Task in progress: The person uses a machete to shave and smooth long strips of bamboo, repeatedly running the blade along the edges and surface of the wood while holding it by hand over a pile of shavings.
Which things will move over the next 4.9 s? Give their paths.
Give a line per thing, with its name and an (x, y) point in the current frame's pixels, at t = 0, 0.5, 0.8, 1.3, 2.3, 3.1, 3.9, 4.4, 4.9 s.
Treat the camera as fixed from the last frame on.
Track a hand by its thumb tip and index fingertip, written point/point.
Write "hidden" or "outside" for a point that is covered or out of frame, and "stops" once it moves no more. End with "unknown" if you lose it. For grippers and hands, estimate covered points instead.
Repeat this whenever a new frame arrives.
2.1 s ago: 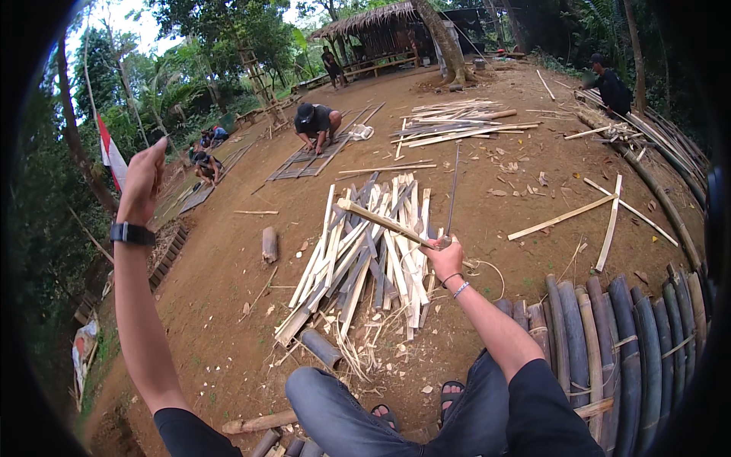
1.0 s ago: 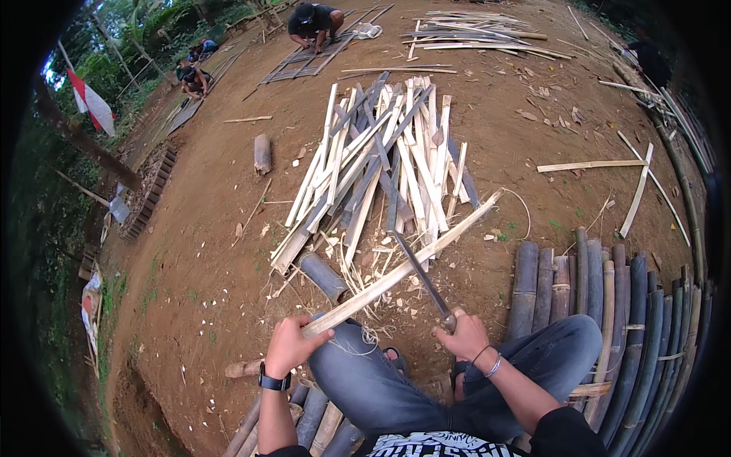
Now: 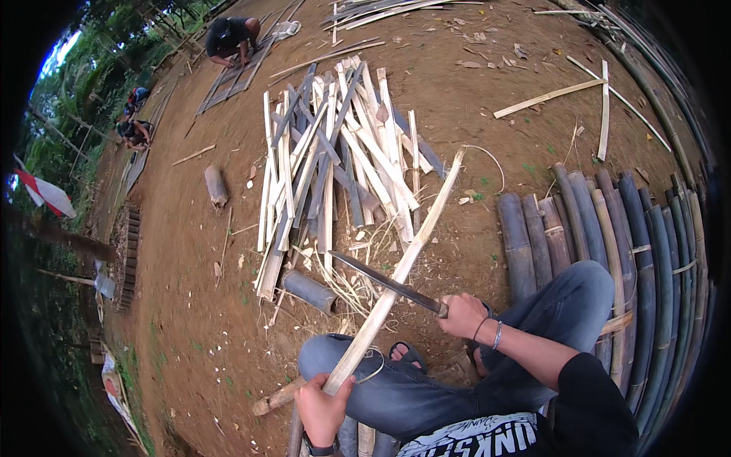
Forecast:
machete: (394, 287) (383, 307) (388, 296) (448, 228) (452, 210) (441, 228) (425, 216) (459, 176) (439, 177)
long bamboo strip: (397, 278) (399, 274) (397, 271) (404, 267) (406, 260) (401, 245) (391, 233) (393, 221) (382, 221)
left hand: (350, 380)/(331, 382) (349, 379)/(332, 379) (345, 379)/(327, 380) (340, 379)/(322, 376) (331, 382)/(320, 381) (323, 373)/(314, 376) (283, 363)/(268, 362) (273, 339)/(266, 345) (254, 332)/(246, 338)
right hand: (437, 324)/(443, 320) (443, 321)/(447, 315) (446, 315)/(449, 311) (467, 279)/(469, 275) (465, 255)/(466, 254) (485, 246)/(486, 245) (461, 241)/(462, 240) (475, 208)/(479, 209) (461, 209)/(465, 210)

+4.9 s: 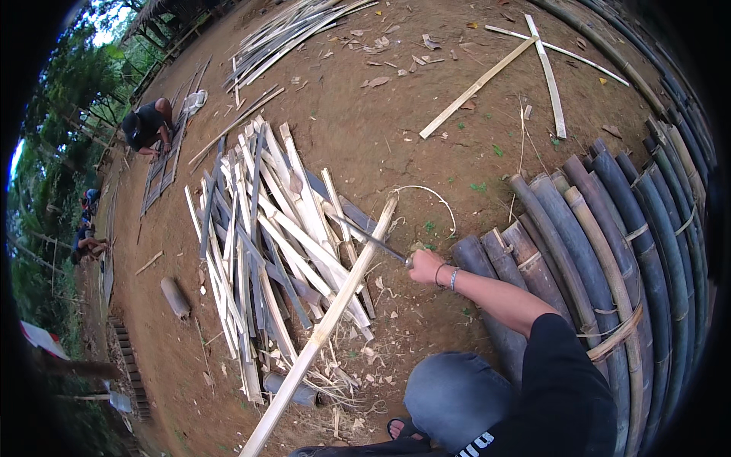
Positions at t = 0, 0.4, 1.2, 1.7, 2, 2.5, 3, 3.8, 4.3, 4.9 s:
machete: (377, 242) (360, 262) (364, 257) (374, 230) (360, 271) (395, 232) (374, 299) (378, 258) (370, 276) (374, 274)
long bamboo strip: (323, 329) (323, 325) (310, 329) (307, 324) (300, 324) (289, 320) (291, 374) (288, 355) stops
left hand: outside outside (223, 454)/outside (208, 446)/(209, 449) (205, 442)/(206, 449) (147, 453)/(150, 436) outside (142, 456)/outside (145, 449)/outside (141, 442)/(153, 454)
right hand: (414, 271)/(419, 267) (405, 281)/(409, 276) (406, 277)/(411, 273) (404, 263)/(410, 261) (405, 290)/(410, 288) (414, 271)/(421, 270) (414, 332)/(419, 329) (408, 297)/(413, 297) stops

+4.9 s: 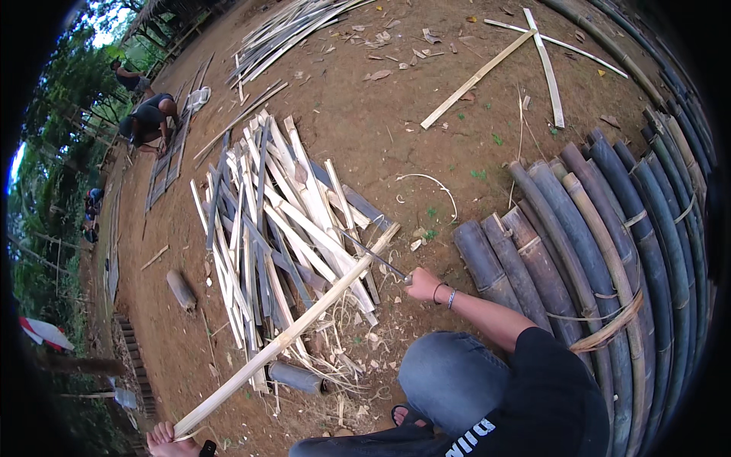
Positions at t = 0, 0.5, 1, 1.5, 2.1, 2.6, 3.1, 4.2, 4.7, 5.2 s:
machete: (377, 258) (399, 230) (408, 231) (412, 227) (322, 201) (372, 317) (393, 295) (380, 237) (349, 255) (359, 258)
long bamboo strip: (290, 334) (289, 331) (289, 331) (288, 369) (262, 416) (281, 400) (297, 383) (295, 386) (287, 394) (283, 394)
left hand: (145, 429)/(157, 440) (143, 429)/(156, 440) (142, 428)/(157, 441) outside outside outside outside outside stops
right hand: (408, 286)/(414, 284) (414, 262)/(421, 264) (419, 263)/(425, 264) (432, 276)/(443, 280) (367, 277)/(389, 273) (404, 351)/(416, 349) (419, 332)/(429, 334) (387, 286)/(398, 275) (385, 284)/(389, 274) (390, 287)/(400, 278)

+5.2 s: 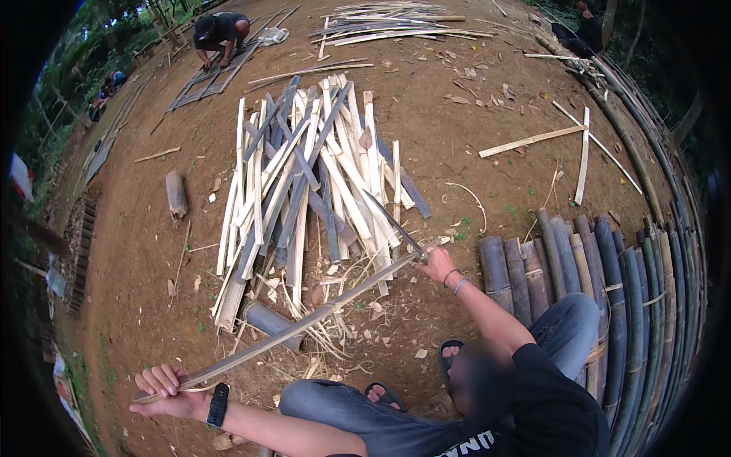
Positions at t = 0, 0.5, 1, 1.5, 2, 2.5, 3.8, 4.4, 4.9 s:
machete: (400, 230) (434, 215) (440, 225) (445, 188) (523, 87) outside (377, 225) (294, 293) (303, 321)
long bamboo strip: (304, 322) (310, 321) (309, 322) (307, 273) (419, 137) (272, 179) (154, 317) (176, 363) (203, 377)
left hand: (129, 405)/(152, 393) (135, 403)/(159, 391) (143, 412)/(163, 404) (152, 422)/(166, 409) (206, 355)/(213, 347) outside/(172, 20) unknown
right hand: (417, 265)/(427, 260) (423, 247)/(431, 257) (420, 245)/(421, 248) (426, 172)/(428, 176) (483, 71)/(488, 77) (276, 110)/(307, 120) (399, 363)/(398, 353) (359, 416)/(374, 404) (346, 396)/(372, 404)

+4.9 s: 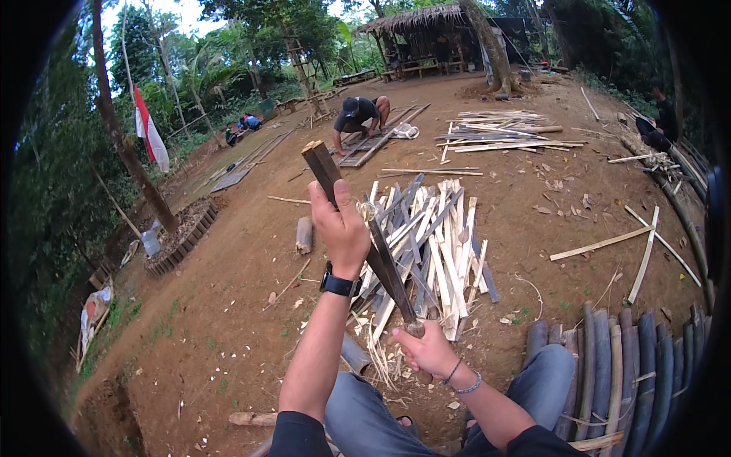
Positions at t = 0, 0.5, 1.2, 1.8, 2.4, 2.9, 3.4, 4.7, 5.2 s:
machete: (394, 280) (397, 293) (407, 309) (437, 299) (393, 310) (413, 327) (398, 334) (389, 346) (379, 341)
long bamboo strip: (368, 249) (368, 253) (371, 255) (354, 252) (365, 255) (362, 261) (348, 265) (314, 312) (316, 331)
left hand: (338, 182)/(341, 193) (336, 187)/(341, 193) (323, 187)/(330, 196) (312, 188)/(322, 193) (320, 201)/(332, 203) (296, 201)/(309, 206) (272, 206)/(282, 209) (196, 259)/(211, 262) (185, 313)/(217, 313)
right hand: (395, 332)/(406, 346) (403, 343)/(413, 354) (405, 350)/(411, 360) (431, 337)/(436, 347) (398, 361)/(402, 368) (409, 367)/(413, 375) (402, 369)/(406, 376) (392, 373)/(396, 377) (392, 376)/(402, 378)

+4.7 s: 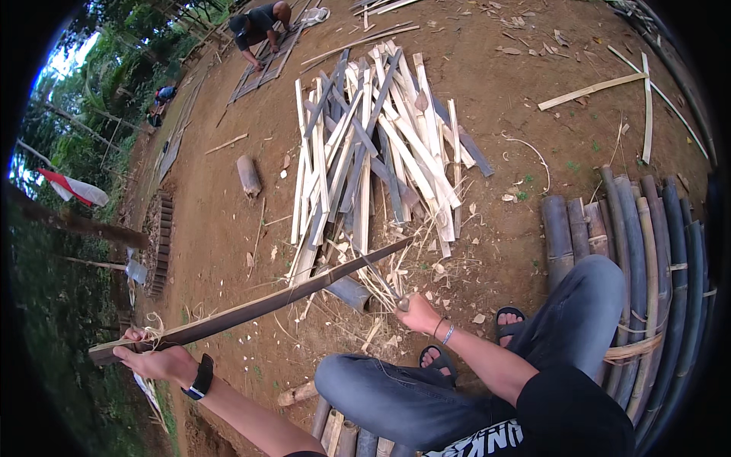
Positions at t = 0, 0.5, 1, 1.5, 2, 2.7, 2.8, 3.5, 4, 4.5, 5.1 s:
machete: (382, 278) (364, 288) (368, 307) (358, 310) (367, 298) (383, 310) (385, 311) (390, 318) (392, 308) (382, 321) (381, 319)
long bamboo strip: (263, 305) (269, 345) (296, 352) (293, 355) (289, 354) (291, 383) (293, 384) (303, 384) (300, 378) (304, 376) (311, 367)
left hand: (115, 348)/(128, 337) (141, 422)/(160, 401) outside/(182, 436) outside/(184, 439) outside/(178, 435) outside outside outside outside outside outside
right hand: (397, 311)/(405, 312) (395, 331)/(409, 324) (404, 336)/(411, 338) (407, 342)/(413, 342) (403, 344)/(405, 340) (417, 345)/(424, 348) (418, 346)/(425, 348) (427, 341)/(434, 344) (429, 343)/(436, 344) (419, 351)/(427, 353) (423, 341)/(432, 343)

